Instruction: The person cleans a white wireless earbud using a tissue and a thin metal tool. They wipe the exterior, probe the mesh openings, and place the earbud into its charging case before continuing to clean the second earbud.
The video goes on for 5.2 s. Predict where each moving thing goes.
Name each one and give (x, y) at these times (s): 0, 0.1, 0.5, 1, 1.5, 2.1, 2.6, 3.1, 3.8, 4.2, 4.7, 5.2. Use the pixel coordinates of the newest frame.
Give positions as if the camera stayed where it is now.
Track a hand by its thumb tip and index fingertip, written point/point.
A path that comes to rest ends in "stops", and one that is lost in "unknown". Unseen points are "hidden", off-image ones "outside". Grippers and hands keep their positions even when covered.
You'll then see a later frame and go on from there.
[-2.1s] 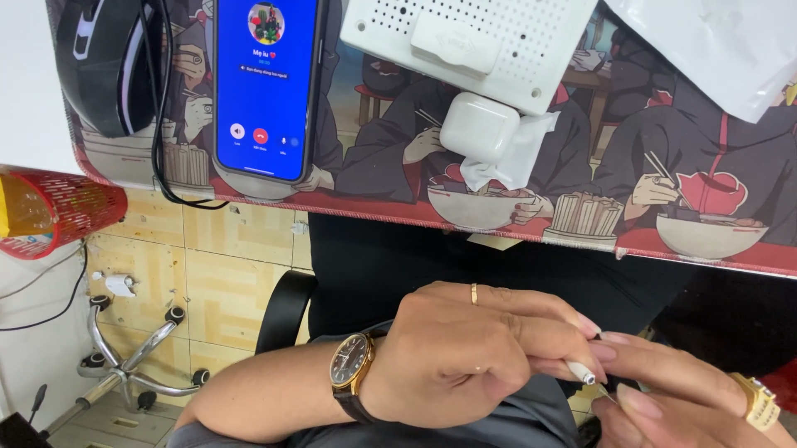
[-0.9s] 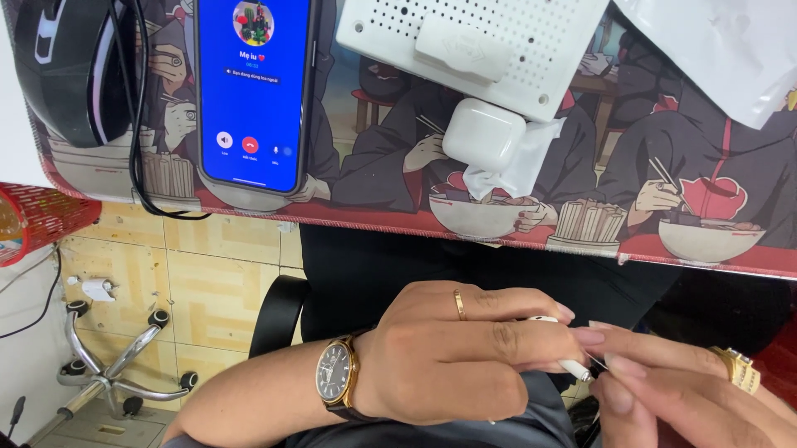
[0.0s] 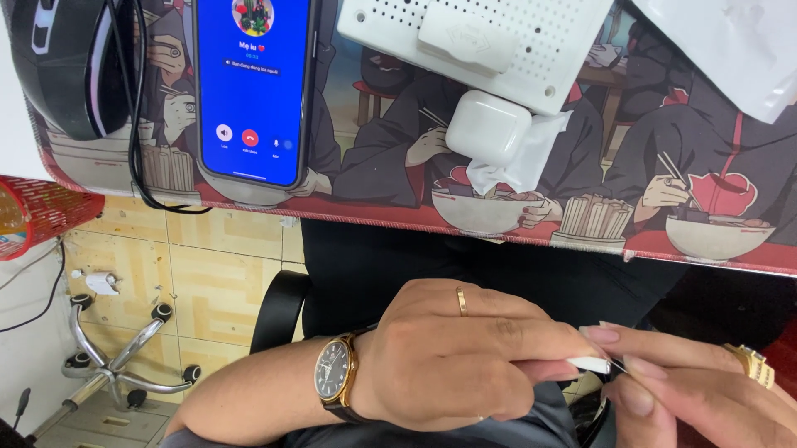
white wireless earbud: (583, 363) (582, 363) (588, 383) (594, 398) (594, 402) (604, 409) (596, 404) (566, 378) (573, 385) (585, 398) (580, 394) (582, 415)
thin metal blade: (618, 366) (617, 379) (618, 379) (621, 399) (613, 419) (625, 417) (617, 428) (626, 385) (616, 409) (620, 418) (624, 415) (623, 444)
left hand: (566, 373)/(504, 393) (563, 372)/(504, 395) (555, 380)/(500, 408) (527, 360)/(504, 410) (573, 382)/(477, 386) (516, 382)/(504, 424) (540, 414)/(494, 430) (522, 396)/(509, 397) (523, 402)/(493, 409) (524, 412)/(492, 419) (533, 398)/(498, 414) (557, 388)/(454, 387)
right hand: (628, 366)/(612, 354) (632, 376)/(622, 360) (641, 375)/(620, 361) (620, 446)/(626, 385) outside/(608, 383) outside/(621, 399) (639, 427)/(588, 346) (631, 379)/(579, 326) (622, 416)/(573, 341) outside/(627, 419) (647, 420)/(586, 364) outside/(627, 429)

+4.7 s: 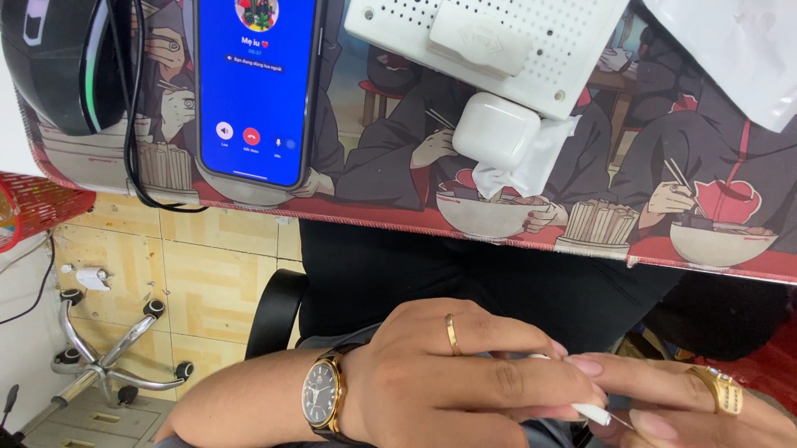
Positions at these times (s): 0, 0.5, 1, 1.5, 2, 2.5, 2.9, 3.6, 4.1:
white wireless earbud: (585, 408) (587, 429) (590, 422) (591, 397) (591, 391) (586, 401) (585, 411) (576, 412) (575, 403)
thin metal blade: (621, 422) outside (609, 443) (617, 424) (621, 411) (611, 423) (612, 419) (607, 420) (607, 408)
left hand: (539, 413)/(501, 425) (561, 401)/(458, 399) (556, 397)/(458, 391) (533, 406)/(517, 422) (532, 394)/(482, 422) (530, 392)/(550, 386) (522, 384)/(560, 382) (530, 390)/(507, 407) (568, 401)/(463, 406)
right hand: (644, 427)/(584, 369) outside/(625, 437) outside/(617, 437) (627, 430)/(573, 343) (656, 399)/(568, 337) (628, 427)/(580, 354) (630, 432)/(586, 370) (631, 425)/(580, 372) outside/(606, 402)

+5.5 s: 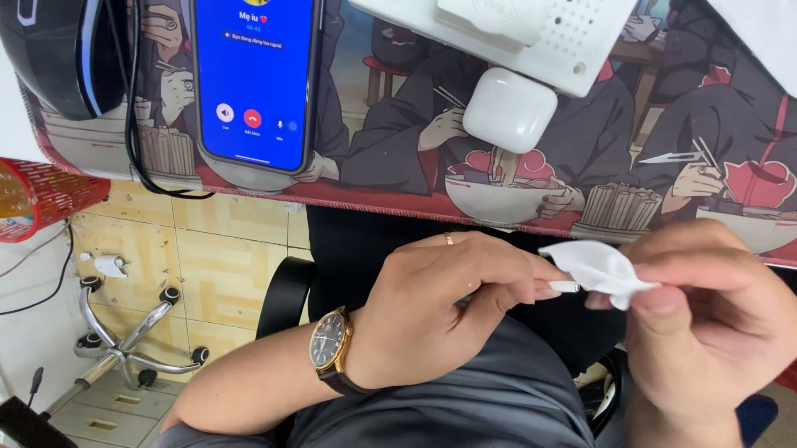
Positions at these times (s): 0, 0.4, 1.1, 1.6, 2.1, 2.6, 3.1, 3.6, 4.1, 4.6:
white wireless earbud: (562, 286) (566, 285) (573, 284) (576, 298) (565, 311) (581, 336) (599, 345) (597, 325) (628, 340) (590, 326)
white tissue: (598, 269) (560, 252) (620, 271) (592, 306) (592, 282) (603, 308) (668, 357) (619, 303) (631, 276) (618, 295)
left hand: (523, 274)/(531, 286) (507, 272)/(558, 312) (561, 288)/(562, 260) (573, 310)/(569, 280) (564, 313)/(567, 303) (579, 325)/(596, 325) (563, 339)/(561, 317) (598, 336)/(592, 326) (599, 364)/(600, 344) (591, 329)/(587, 313)
right hand: (645, 289)/(639, 274) (604, 267)/(579, 283) (647, 305)/(641, 280) (599, 333)/(604, 297) (577, 328)/(549, 295) (599, 344)/(569, 321) (661, 377)/(610, 373) (593, 320)/(611, 296) (646, 285)/(640, 277) (614, 337)/(611, 289)

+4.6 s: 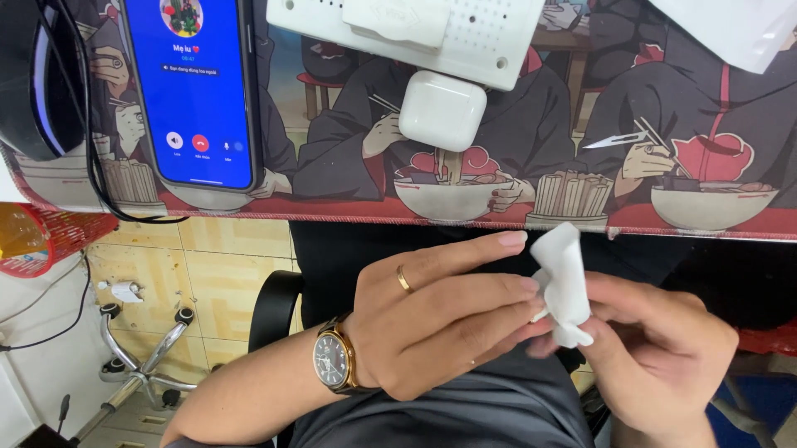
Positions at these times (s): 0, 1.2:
white wireless earbud: (540, 314) (561, 248)
left hand: (543, 317)/(537, 301) (526, 247)/(527, 228)
right hand: (583, 323)/(581, 275) (781, 232)/(774, 199)

